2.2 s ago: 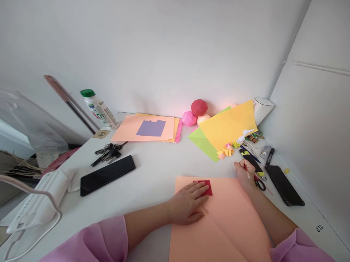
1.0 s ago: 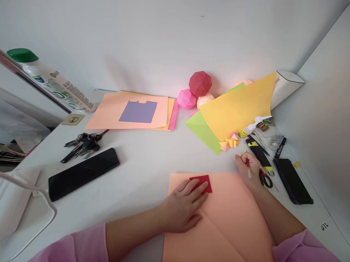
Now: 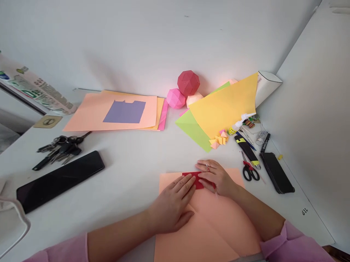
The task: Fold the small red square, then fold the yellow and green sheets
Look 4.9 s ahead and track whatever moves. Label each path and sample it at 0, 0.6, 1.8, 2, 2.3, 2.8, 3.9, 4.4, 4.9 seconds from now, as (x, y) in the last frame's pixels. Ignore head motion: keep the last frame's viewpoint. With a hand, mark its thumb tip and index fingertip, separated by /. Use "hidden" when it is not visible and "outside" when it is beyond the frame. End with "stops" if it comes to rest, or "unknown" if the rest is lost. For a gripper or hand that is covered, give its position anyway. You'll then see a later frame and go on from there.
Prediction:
red and white pen: (213, 185) (213, 184) (213, 184) (213, 184) (213, 183) (213, 183) (213, 183) (213, 182) (219, 171)
right hand: (201, 179)/(198, 178) (201, 178)/(198, 177) (200, 177)/(197, 178) (200, 177)/(197, 178) (201, 176)/(198, 176) (201, 175)/(198, 175) (201, 175)/(198, 174) (200, 175)/(198, 175) (206, 165)/(201, 167)

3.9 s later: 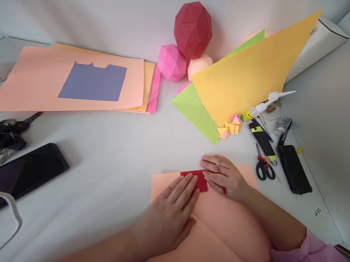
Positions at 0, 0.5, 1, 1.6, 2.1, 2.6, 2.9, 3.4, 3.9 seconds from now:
red and white pen: (224, 189) (224, 189) (234, 177) (227, 173) (226, 173) (225, 174) (226, 173) (226, 173) (234, 163)
right hand: (207, 176)/(203, 177) (207, 177)/(204, 178) (216, 167)/(209, 168) (210, 168)/(218, 171) (208, 170)/(218, 174) (208, 170)/(218, 174) (209, 170)/(217, 174) (209, 171)/(218, 175) (217, 159)/(224, 162)

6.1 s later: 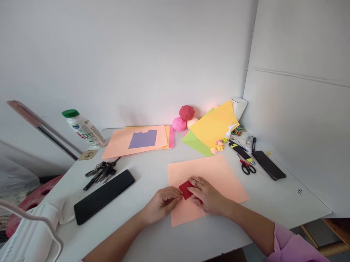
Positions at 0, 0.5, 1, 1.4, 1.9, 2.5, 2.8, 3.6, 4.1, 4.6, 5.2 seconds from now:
small red paper card: (187, 190) (187, 200) (185, 204) (184, 205) (178, 214) (176, 213) stops
red and white pen: (201, 205) (202, 215) (202, 217) (200, 219) (199, 227) (194, 226) stops
left hand: (180, 199)/(184, 204) (177, 198)/(183, 199) (177, 199)/(183, 196) (176, 198)/(181, 195) (175, 202)/(181, 191) (173, 212)/(181, 189) (174, 211)/(180, 192) (173, 213)/(180, 193) (172, 214)/(168, 210) (171, 217)/(168, 211) (172, 219)/(169, 211)
right hand: (191, 198)/(187, 191) (193, 207)/(189, 204) (192, 210)/(187, 210) (191, 212)/(187, 215) (187, 220)/(183, 222) (183, 220)/(177, 222) (183, 219)/(176, 221) stops

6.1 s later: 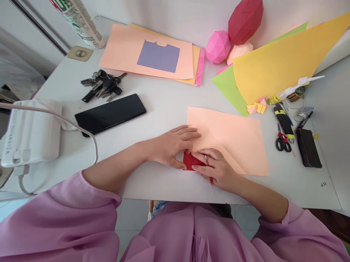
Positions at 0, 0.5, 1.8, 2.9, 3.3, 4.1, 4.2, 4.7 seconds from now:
red and white pen: (211, 179) (211, 180) (211, 180) (211, 180) (221, 177) (219, 176) stops
left hand: (186, 168)/(187, 156) (187, 168)/(187, 156) (188, 168)/(185, 156) (191, 166)/(187, 167) (201, 167)/(191, 164) (193, 158)/(197, 162) (190, 159)/(198, 162) (187, 162)/(194, 159)
right hand: (198, 170)/(191, 167) (199, 170)/(191, 169) (198, 170)/(191, 167) (198, 169)/(190, 169) (206, 170)/(201, 171) (205, 170)/(202, 170) (206, 168)/(201, 170) (205, 169)/(200, 167)

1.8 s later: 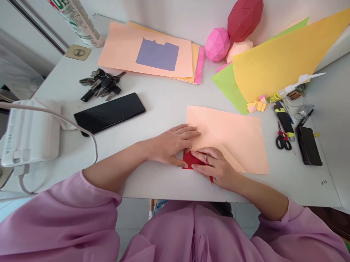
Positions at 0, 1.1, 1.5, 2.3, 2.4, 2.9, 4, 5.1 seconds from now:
red and white pen: (211, 178) (211, 178) (221, 175) (219, 175) (219, 174) stops
left hand: (188, 166)/(185, 155) (191, 165)/(187, 166) (201, 165)/(191, 163) (193, 157)/(197, 160) (189, 157)/(198, 161) (187, 161)/(194, 157) (173, 168)/(185, 162) (173, 168)/(184, 161)
right hand: (198, 168)/(191, 166) (198, 168)/(190, 168) (206, 168)/(201, 170) (205, 168)/(202, 169) (206, 167)/(201, 168) (205, 167)/(200, 166) stops

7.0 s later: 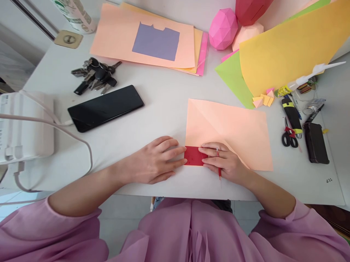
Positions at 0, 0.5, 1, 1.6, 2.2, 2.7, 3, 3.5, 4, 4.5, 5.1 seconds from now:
small red paper card: (195, 156) (195, 155) (197, 157) (200, 157) (198, 156) (198, 156) (198, 156) (199, 156) (199, 156) (199, 157) (191, 142)
red and white pen: (220, 172) (219, 172) (220, 171) (254, 176) (232, 178) (231, 178) (230, 178) (231, 178) (230, 177) (252, 143) (239, 143)
left hand: (174, 170)/(183, 163) (175, 170)/(185, 163) (191, 159)/(184, 165) (194, 163)/(206, 164) (191, 164)/(205, 165) (191, 164)/(205, 165) (191, 163)/(205, 164) (191, 163)/(204, 165) (193, 162)/(205, 164) (191, 156)/(200, 163) (187, 149)/(183, 136)
right hand: (206, 164)/(202, 162) (206, 163)/(201, 163) (206, 164)/(203, 166) (234, 160)/(221, 169) (216, 169)/(222, 176) (215, 168)/(221, 175) (215, 168)/(221, 176) (216, 169)/(222, 176) (215, 168)/(222, 175) (241, 137)/(237, 141) (231, 135)/(223, 132)

